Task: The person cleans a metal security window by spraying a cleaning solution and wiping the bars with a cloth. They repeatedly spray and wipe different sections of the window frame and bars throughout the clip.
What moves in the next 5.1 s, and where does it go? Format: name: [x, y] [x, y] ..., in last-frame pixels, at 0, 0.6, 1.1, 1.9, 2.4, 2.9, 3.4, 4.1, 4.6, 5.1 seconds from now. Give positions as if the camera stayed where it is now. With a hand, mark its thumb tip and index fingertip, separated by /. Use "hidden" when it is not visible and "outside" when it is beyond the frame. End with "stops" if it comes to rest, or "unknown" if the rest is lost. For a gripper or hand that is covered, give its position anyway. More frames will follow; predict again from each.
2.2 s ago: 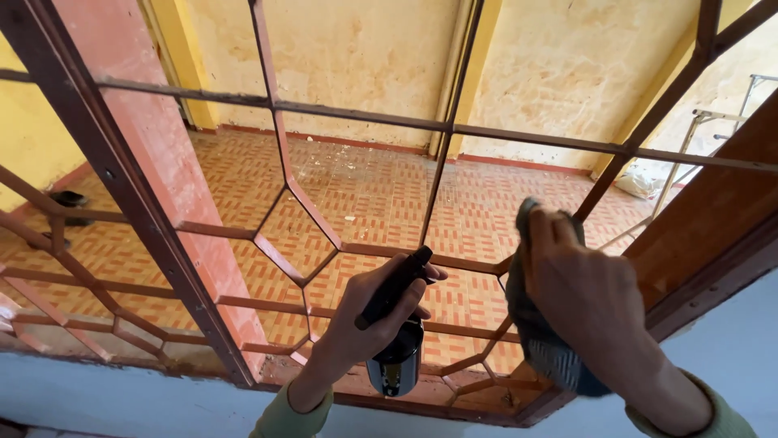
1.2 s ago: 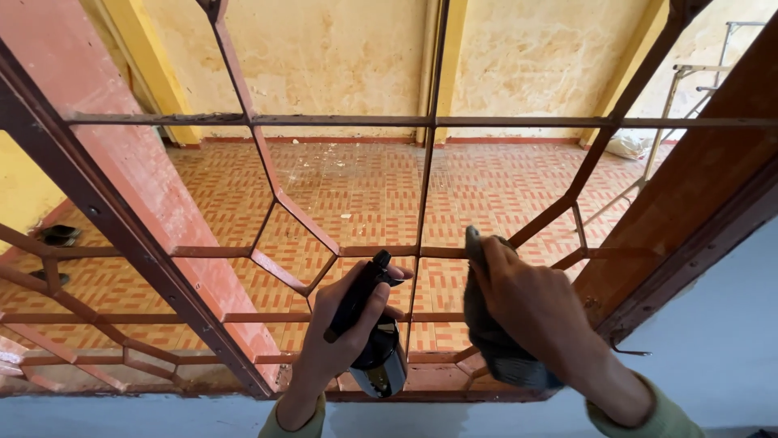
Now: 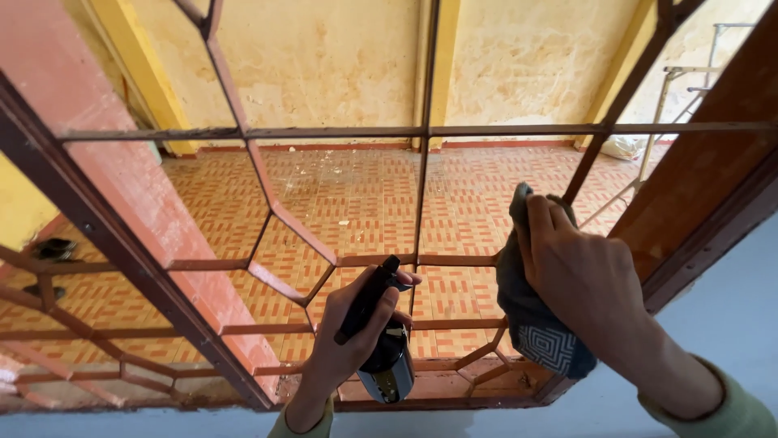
black spray bottle: [383, 346] [369, 350] [355, 357] [352, 359] [348, 372] [307, 382] [264, 388] [264, 391] [264, 400] [280, 395]
dark gray patterned cloth: [535, 290] [445, 320] [431, 248] [448, 310] [467, 313] [458, 330] [300, 250] [399, 316] [401, 275] [404, 252]
left hand: [393, 292]/[407, 278] [375, 295]/[388, 287] [358, 299]/[373, 287] [359, 299]/[378, 286] [355, 314]/[372, 298] [308, 316]/[328, 301] [253, 330]/[272, 308] [258, 332]/[279, 313] [259, 339]/[283, 318] [282, 334]/[306, 313]
right hand: [515, 225]/[545, 226] [421, 268]/[436, 260] [438, 192]/[446, 191] [418, 264]/[435, 242] [427, 279]/[439, 260] [435, 310]/[426, 263] [272, 207]/[280, 180] [344, 259]/[356, 257] [387, 200]/[379, 169] [394, 181]/[391, 157]

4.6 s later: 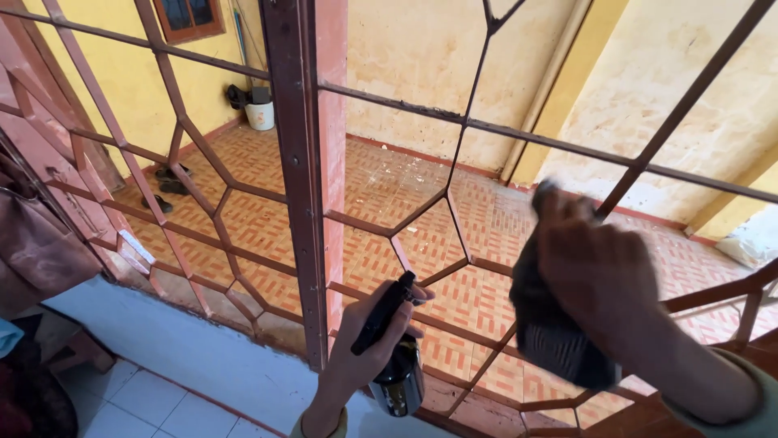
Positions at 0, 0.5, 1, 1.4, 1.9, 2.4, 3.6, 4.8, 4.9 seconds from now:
black spray bottle: [395, 358] [409, 359] [407, 360] [414, 362] [420, 364] [411, 372] outside outside outside
dark gray patterned cloth: [550, 294] [567, 274] [531, 337] [490, 324] [482, 302] [493, 326] [432, 373] [502, 259] [489, 260]
left hand: [408, 303]/[425, 293] [428, 307]/[444, 296] [424, 308]/[439, 297] [430, 308]/[444, 301] [431, 310]/[443, 297] [421, 319]/[432, 307] [412, 382]/[415, 372] [402, 400]/[402, 374] [414, 399]/[417, 373]
right hand: [559, 220]/[560, 189] [582, 204]/[586, 181] [497, 300]/[520, 260] [461, 290]/[476, 248] [451, 267]/[471, 241] [473, 317]/[475, 265] [432, 362]/[433, 333] [485, 232]/[504, 190] [469, 216]/[476, 183]

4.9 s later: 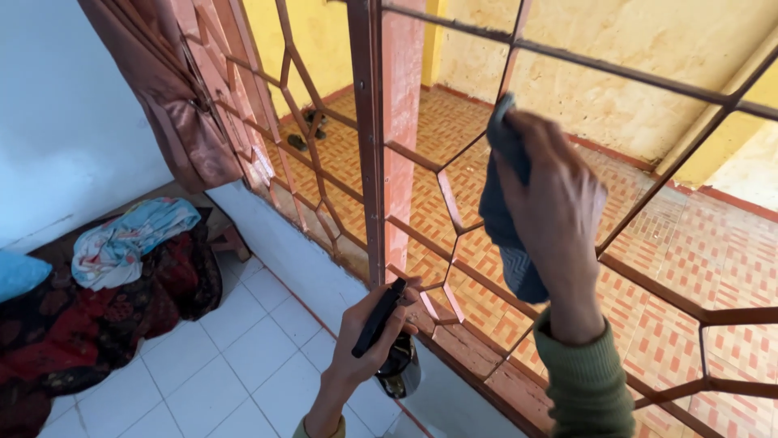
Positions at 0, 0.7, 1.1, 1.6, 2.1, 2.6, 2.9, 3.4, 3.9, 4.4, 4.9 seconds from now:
black spray bottle: [394, 349] [408, 335] [423, 341] [418, 336] [394, 334] [379, 337] [370, 331] [385, 332] [390, 347] [393, 345] [409, 341]
dark gray patterned cloth: [508, 201] [521, 223] [545, 242] [538, 261] [462, 248] [408, 138] [387, 154] [407, 211] [432, 223] [503, 173] [491, 227]
left hand: [403, 310]/[417, 295] [417, 297]/[428, 283] [433, 301]/[449, 290] [430, 298]/[445, 279] [402, 288]/[414, 264] [382, 291]/[393, 281] [374, 286]/[385, 269] [387, 285]/[400, 277] [390, 301]/[397, 272] [399, 298]/[412, 278] [418, 295]/[431, 285]
right hand: [495, 151]/[509, 116] [503, 162]/[509, 132] [526, 176]/[531, 135] [509, 204]/[502, 156] [450, 191]/[451, 173] [405, 70]/[418, 30] [379, 96]/[393, 74] [383, 141]/[391, 135] [423, 177]/[420, 149] [487, 123]/[462, 84] [458, 187]/[441, 144]

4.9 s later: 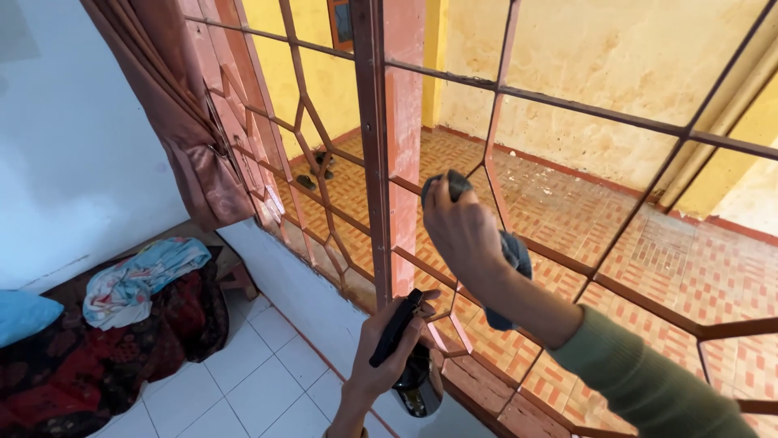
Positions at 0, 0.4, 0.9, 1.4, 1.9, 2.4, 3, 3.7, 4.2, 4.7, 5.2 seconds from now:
black spray bottle: [411, 364] [386, 347] [339, 316] [306, 293] [303, 281] [319, 249] [331, 220] [325, 209] [324, 211] [320, 210] [313, 205]
dark gray patterned cloth: [489, 253] [445, 260] [423, 265] [421, 269] [413, 261] [406, 259] [427, 208] [434, 210] [431, 217] [431, 193] [395, 237]
left hand: [419, 317]/[431, 308] [393, 304]/[404, 287] [350, 278]/[366, 259] [319, 251]/[342, 246] [317, 242]/[340, 239] [343, 212]/[360, 209] [354, 190]/[371, 195] [351, 180]/[372, 179] [349, 183]/[372, 181] [346, 185]/[368, 183] [336, 179]/[354, 184]
right hand: [456, 215]/[438, 177] [429, 206]/[426, 188] [417, 207]/[414, 217] [403, 219]/[417, 207] [393, 209]/[412, 200] [401, 217]/[405, 196] [435, 139]/[447, 145] [437, 165]/[457, 138] [432, 165]/[456, 146] [437, 132]/[458, 128] [409, 194]/[410, 193]

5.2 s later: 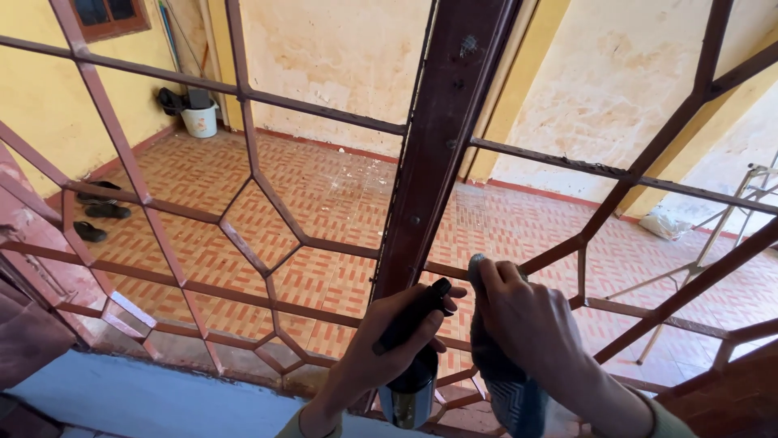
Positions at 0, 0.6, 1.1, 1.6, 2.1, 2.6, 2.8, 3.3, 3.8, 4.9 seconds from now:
black spray bottle: [408, 363] [406, 368] [409, 375] [409, 373] [404, 363] [422, 350] [419, 348] [393, 360] [387, 360] [343, 376]
dark gray patterned cloth: [501, 350] [528, 344] [507, 357] [515, 342] [514, 336] [497, 349] [487, 348] [463, 313] [452, 296] [431, 364]
left hand: [442, 314]/[454, 309] [440, 317]/[455, 297] [436, 319]/[450, 310] [434, 313]/[447, 308] [424, 306]/[435, 305] [431, 300]/[441, 297] [419, 298]/[428, 296] [382, 307]/[393, 300] [376, 305]/[387, 294] [338, 334]/[345, 313]
right hand: [485, 286]/[491, 287] [499, 268]/[518, 264] [483, 284]/[493, 280] [491, 264]/[512, 260] [502, 266]/[504, 251] [478, 284]/[492, 282] [474, 286]/[482, 274] [465, 263]/[469, 245] [419, 268]/[458, 202] [425, 344]/[437, 306]

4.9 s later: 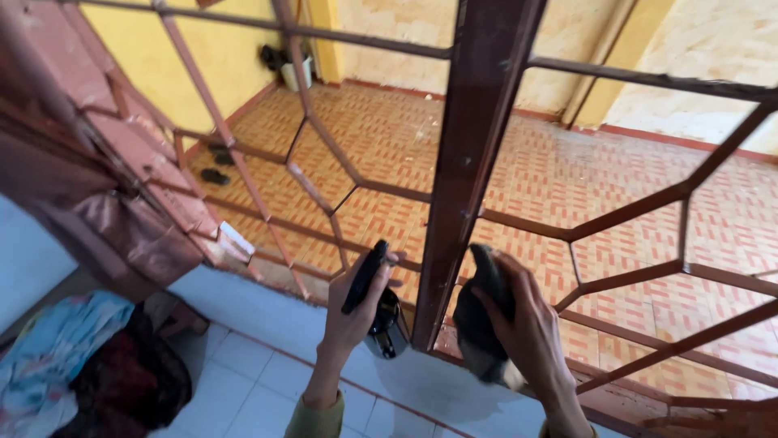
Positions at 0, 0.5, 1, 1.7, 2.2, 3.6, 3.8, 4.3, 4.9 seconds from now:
black spray bottle: [382, 311] [380, 287] [390, 285] [379, 286] stops
dark gray patterned cloth: [483, 314] [483, 296] [486, 292] [405, 354] [342, 350] [334, 340] [314, 338] [310, 345] [351, 345]
left hand: [387, 274]/[396, 256] [400, 246]/[400, 242] [407, 265]/[381, 230] [394, 365]/[390, 306] [351, 353]/[334, 320] [300, 323]/[288, 306] [293, 321]/[278, 300] [304, 321]/[274, 279] [325, 333]/[301, 296]
right hand: [478, 294]/[495, 257] [477, 258]/[495, 248] [481, 263]/[502, 241] [419, 334]/[412, 300] [362, 357]/[360, 303] [365, 326]/[355, 287] [355, 325]/[362, 268] [321, 346]/[310, 314] [377, 297]/[364, 313]

